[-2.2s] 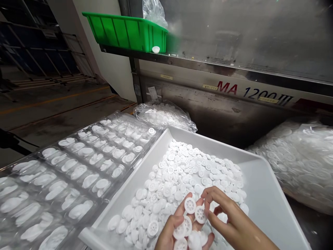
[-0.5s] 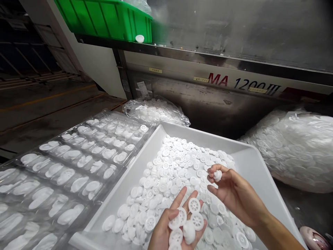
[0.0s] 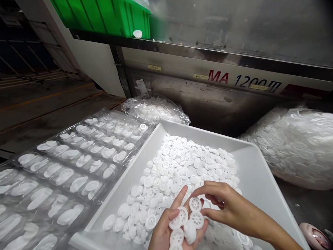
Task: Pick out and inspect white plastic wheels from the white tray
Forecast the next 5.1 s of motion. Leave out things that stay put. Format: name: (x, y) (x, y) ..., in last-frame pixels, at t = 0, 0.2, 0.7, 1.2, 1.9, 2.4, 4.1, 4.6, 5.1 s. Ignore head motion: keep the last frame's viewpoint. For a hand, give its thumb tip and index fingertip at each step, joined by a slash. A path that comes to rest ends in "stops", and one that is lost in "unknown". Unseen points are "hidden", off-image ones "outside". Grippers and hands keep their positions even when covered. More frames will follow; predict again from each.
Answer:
handful of white plastic wheels: (186, 222) (188, 224) (190, 223) (185, 218) (186, 217) (183, 216) (189, 220) stops
left hand: (179, 204)/(185, 190) (180, 206)/(187, 191) (184, 208)/(190, 192) (178, 206)/(183, 191) (178, 206)/(186, 189) (176, 205)/(183, 188) (185, 217)/(193, 194) unknown
right hand: (206, 213)/(194, 203) (206, 214)/(199, 206) (205, 209)/(201, 199) (200, 202)/(201, 209) (211, 203)/(209, 208) (222, 240)/(222, 246) (202, 249)/(199, 229) (212, 222)/(205, 222) (203, 235)/(196, 224)

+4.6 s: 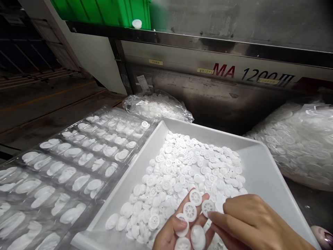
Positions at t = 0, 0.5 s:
right hand: (220, 228)/(211, 227) (210, 242)/(201, 227)

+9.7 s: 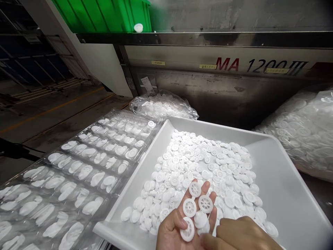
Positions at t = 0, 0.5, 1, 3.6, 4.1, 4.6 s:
handful of white plastic wheels: (196, 211) (196, 212) (198, 205) (191, 210) (192, 210) (188, 209)
left hand: (188, 220)/(194, 183) (188, 225)/(196, 183) (184, 199)/(198, 182) (186, 221)/(190, 183) (185, 221)/(189, 182) (185, 219)/(186, 176)

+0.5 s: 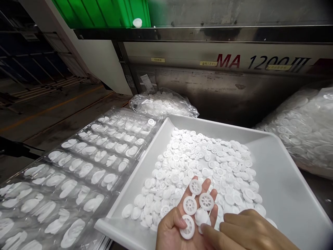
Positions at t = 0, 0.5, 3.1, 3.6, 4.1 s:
handful of white plastic wheels: (196, 209) (199, 203) (191, 207) (193, 207) (188, 206)
left hand: (189, 222)/(196, 180) (184, 196)/(198, 179) (186, 218)/(191, 181) (186, 217)/(189, 180) (186, 216)/(187, 173)

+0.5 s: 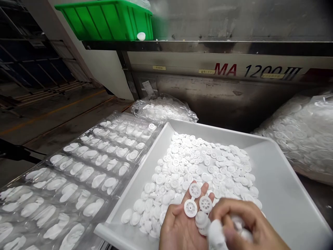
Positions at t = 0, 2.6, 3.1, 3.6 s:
handful of white plastic wheels: (198, 207) (191, 211) (192, 211) (188, 210)
left hand: (184, 200)/(197, 184) (186, 222)/(190, 185) (185, 221)/(189, 184) (185, 220)/(186, 177)

